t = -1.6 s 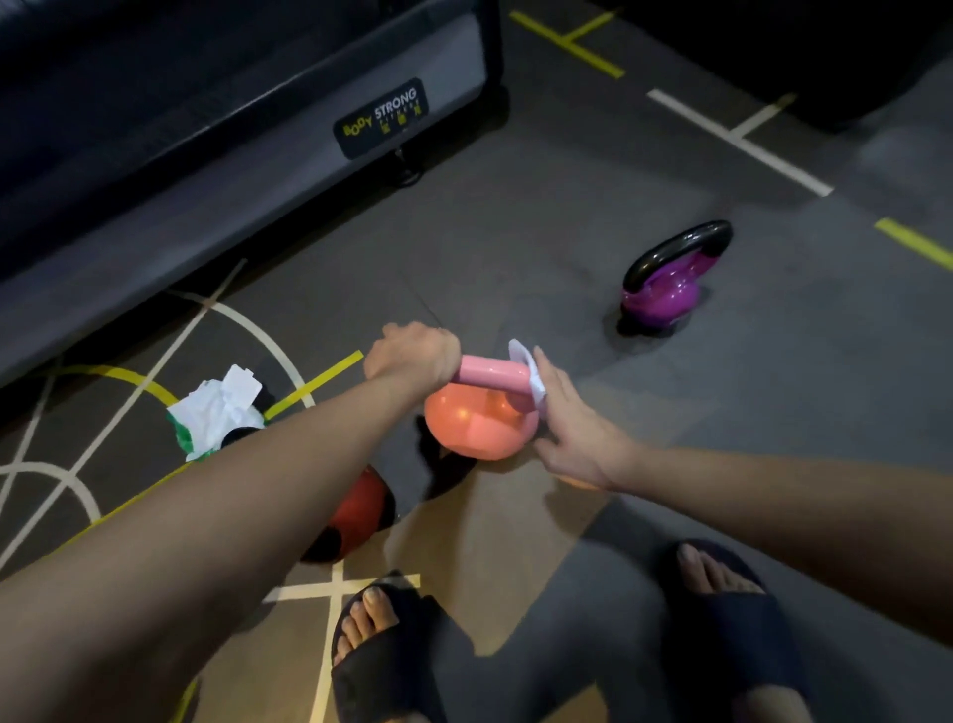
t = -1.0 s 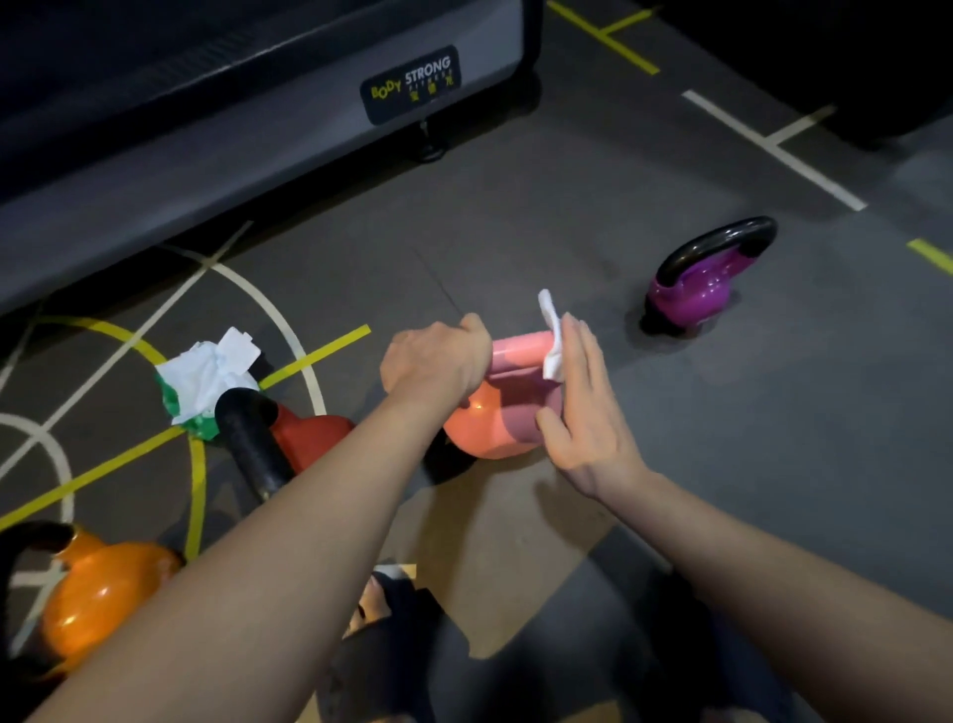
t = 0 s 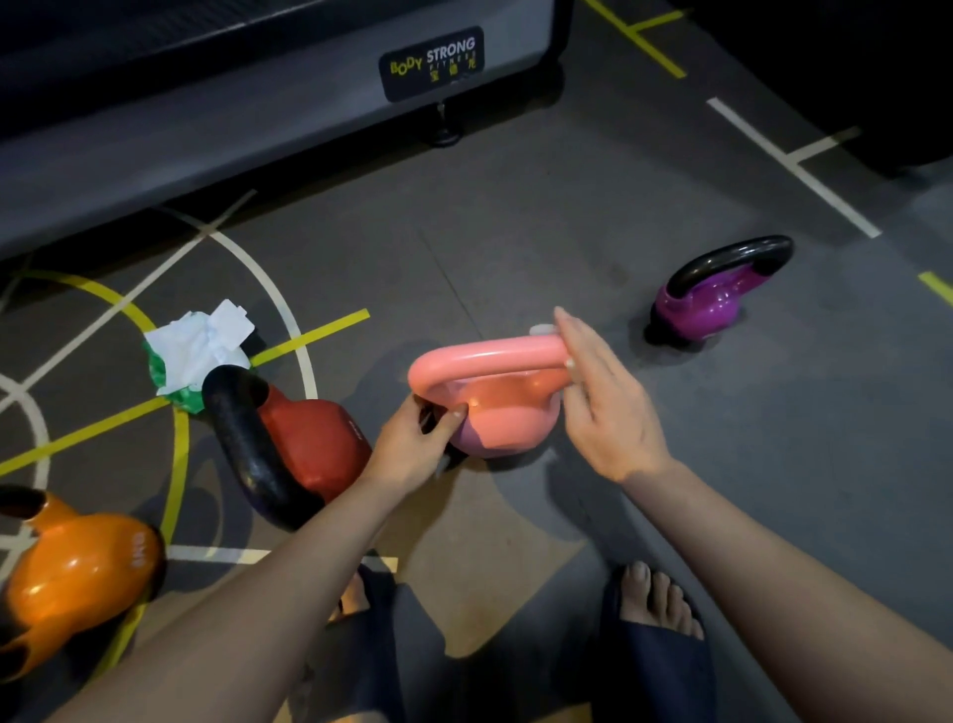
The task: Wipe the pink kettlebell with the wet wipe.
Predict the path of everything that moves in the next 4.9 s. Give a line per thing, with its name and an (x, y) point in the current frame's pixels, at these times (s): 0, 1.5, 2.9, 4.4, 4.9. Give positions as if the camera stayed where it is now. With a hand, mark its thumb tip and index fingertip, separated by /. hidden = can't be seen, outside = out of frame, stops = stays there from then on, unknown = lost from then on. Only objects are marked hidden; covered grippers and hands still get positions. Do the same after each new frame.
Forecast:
white wet wipe: (548, 334) (516, 336) (531, 345) hidden (576, 340)
right hand: (579, 380)/(560, 315) (544, 358)/(532, 325) (535, 366)/(526, 338) (490, 317)/(485, 332) (466, 329)/(481, 346)

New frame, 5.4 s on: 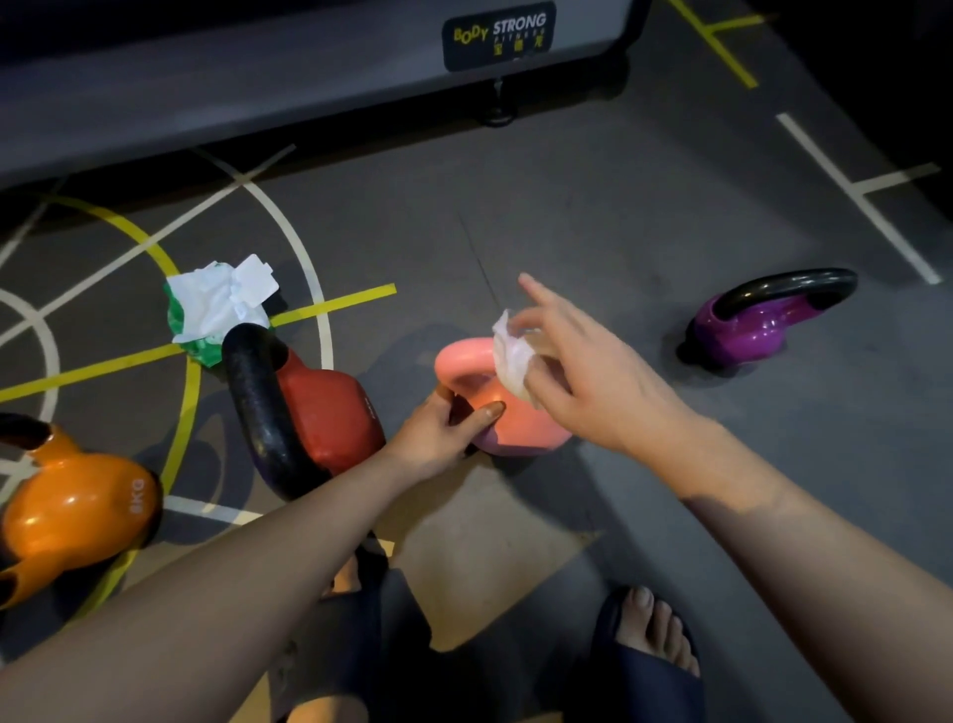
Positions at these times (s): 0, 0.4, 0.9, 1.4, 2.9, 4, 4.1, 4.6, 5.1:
pink kettlebell: (514, 402) (515, 395) (516, 395) (529, 392) (586, 363) (594, 359) (594, 358) (587, 362) (578, 365)
white wet wipe: (514, 359) (546, 352) (490, 357) (443, 350) (534, 314) (484, 317) (489, 314) (512, 299) (535, 295)
left hand: (494, 407)/(480, 381) (494, 405)/(479, 377) (491, 410)/(479, 384) (501, 409)/(474, 372) (552, 379)/(528, 345) (444, 374)/(450, 365) (451, 375)/(460, 363) (447, 380)/(449, 363) (462, 381)/(468, 364)
right hand: (534, 354)/(518, 313) (565, 346)/(561, 320) (508, 374)/(501, 322) (466, 345)/(465, 311) (542, 320)/(554, 279) (506, 357)/(501, 328) (495, 366)/(492, 337) (538, 332)/(527, 318) (546, 302)/(555, 300)

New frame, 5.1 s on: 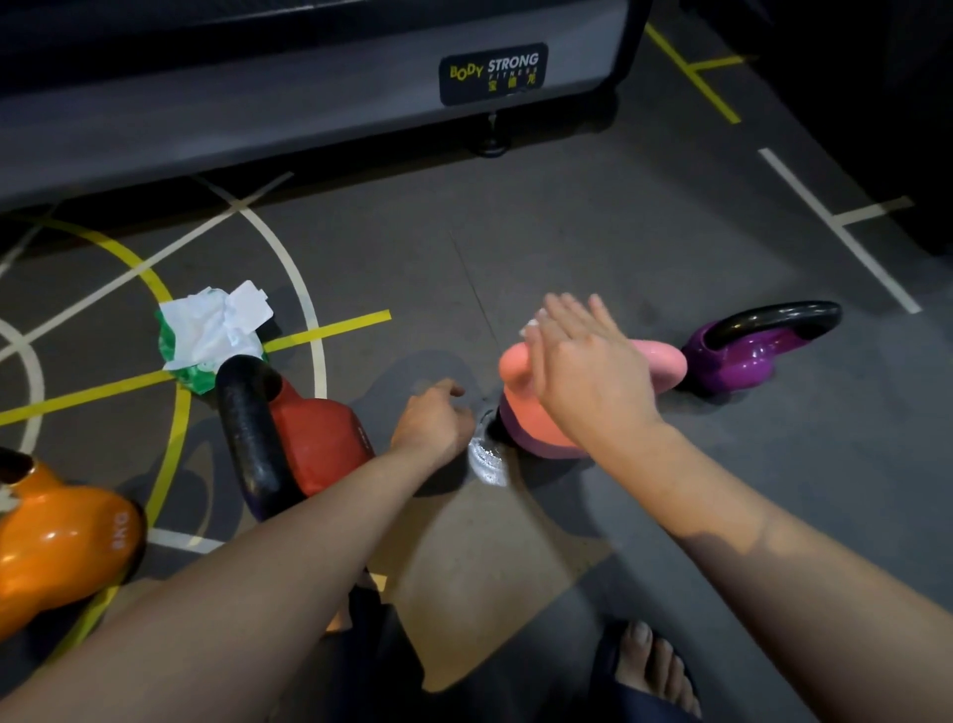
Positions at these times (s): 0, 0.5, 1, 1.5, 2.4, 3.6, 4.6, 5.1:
pink kettlebell: (573, 397) (586, 390) (587, 393) (579, 396) (571, 397) (589, 396) (572, 394) (595, 398)
white wet wipe: (530, 326) (504, 340) (494, 347) (490, 371) (561, 344) (661, 397) (568, 344) (630, 360)
left hand: (457, 410)/(463, 392) (505, 427)/(506, 404) (519, 433)/(515, 413) (519, 417)/(508, 404) (533, 389)/(529, 369) (565, 359)/(562, 346) (524, 359)/(534, 317) (623, 381)/(611, 326)
right hand: (542, 335)/(550, 332) (492, 398)/(492, 381) (516, 403)/(517, 399) (509, 385)/(500, 375) (575, 353)/(571, 323) (683, 367)/(645, 381) (578, 360)/(578, 306) (642, 382)/(650, 329)

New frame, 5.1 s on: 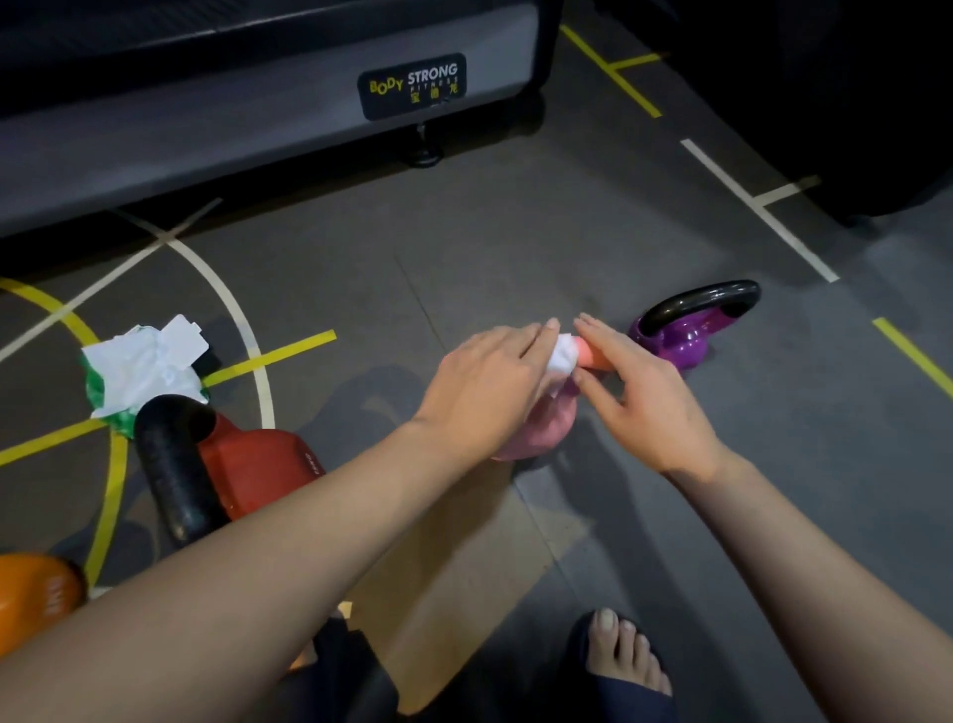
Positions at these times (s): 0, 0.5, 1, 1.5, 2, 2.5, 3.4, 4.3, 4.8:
white wet wipe: (561, 356) (526, 355) (455, 376) (452, 391) (458, 390) (512, 358) (558, 357) (593, 403) (592, 349)
left hand: (555, 378)/(541, 325) (512, 373)/(510, 337) (447, 388)/(445, 354) (467, 395)/(457, 376) (485, 390)/(469, 368) (526, 362)/(530, 345) (488, 375)/(488, 344) stops
right hand: (577, 376)/(579, 323) (576, 371)/(578, 329) (577, 366)/(579, 327) (578, 366)/(583, 328) (578, 365)/(584, 324) (577, 373)/(593, 317) (582, 368)/(575, 330) (596, 411)/(575, 400) (612, 391)/(609, 327)

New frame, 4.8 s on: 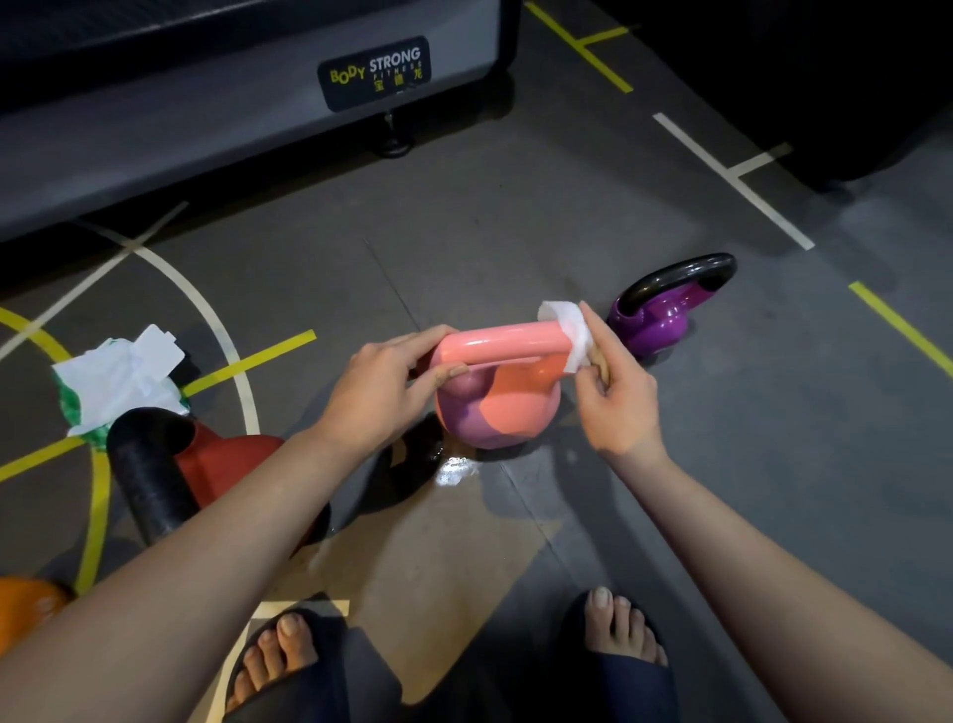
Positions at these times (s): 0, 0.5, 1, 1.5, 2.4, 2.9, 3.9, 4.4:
white wet wipe: (570, 332) (582, 329) (529, 417) (525, 390) (553, 368) (565, 374) (569, 359) (567, 368)
left hand: (462, 365)/(461, 340) (463, 365)/(460, 341) (469, 361)/(463, 341) (469, 363)/(459, 343) (493, 369)/(488, 325) (537, 428)/(535, 381) (578, 369)/(581, 363) (568, 353)/(567, 336)
right hand: (593, 373)/(586, 309) (593, 362)/(593, 313) (568, 412)/(537, 398) (562, 405)/(539, 369) (537, 360)/(597, 346) (549, 380)/(541, 394) (628, 391)/(606, 355) (633, 372)/(610, 321)

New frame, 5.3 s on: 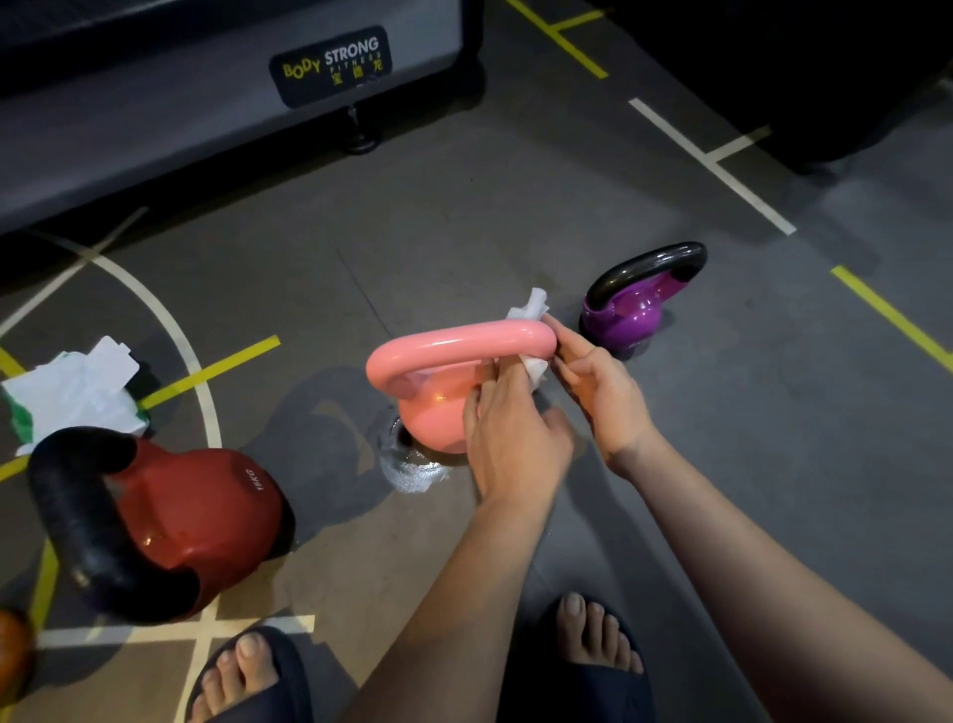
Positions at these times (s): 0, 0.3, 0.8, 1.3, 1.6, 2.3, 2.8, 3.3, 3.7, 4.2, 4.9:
pink kettlebell: (456, 385) (454, 385) (454, 385) (454, 385) (459, 384) (458, 387) (459, 383) (457, 383) (446, 366) stops
white wet wipe: (532, 359) (517, 363) (534, 361) (516, 362) (474, 371) (480, 371) (445, 378) (489, 365) (480, 348) (480, 343) (475, 352)
left hand: (545, 415)/(535, 367) (543, 404)/(542, 354) (530, 402)/(523, 354) (521, 371)/(532, 349) (488, 381)/(482, 352) (497, 371)/(497, 348) (461, 386)/(461, 360) (487, 343)/(499, 330) (470, 330)/(495, 319) (514, 354)/(511, 323) (482, 362)/(484, 329)
right hand: (571, 367)/(536, 317) (569, 369)/(537, 319) (539, 369)/(537, 323) (525, 400)/(526, 364) (524, 383)/(521, 352) (529, 382)/(521, 352) (521, 380)/(519, 352) (527, 384)/(523, 359) (510, 392)/(507, 368) (522, 376)/(514, 349) (520, 375)/(517, 354)

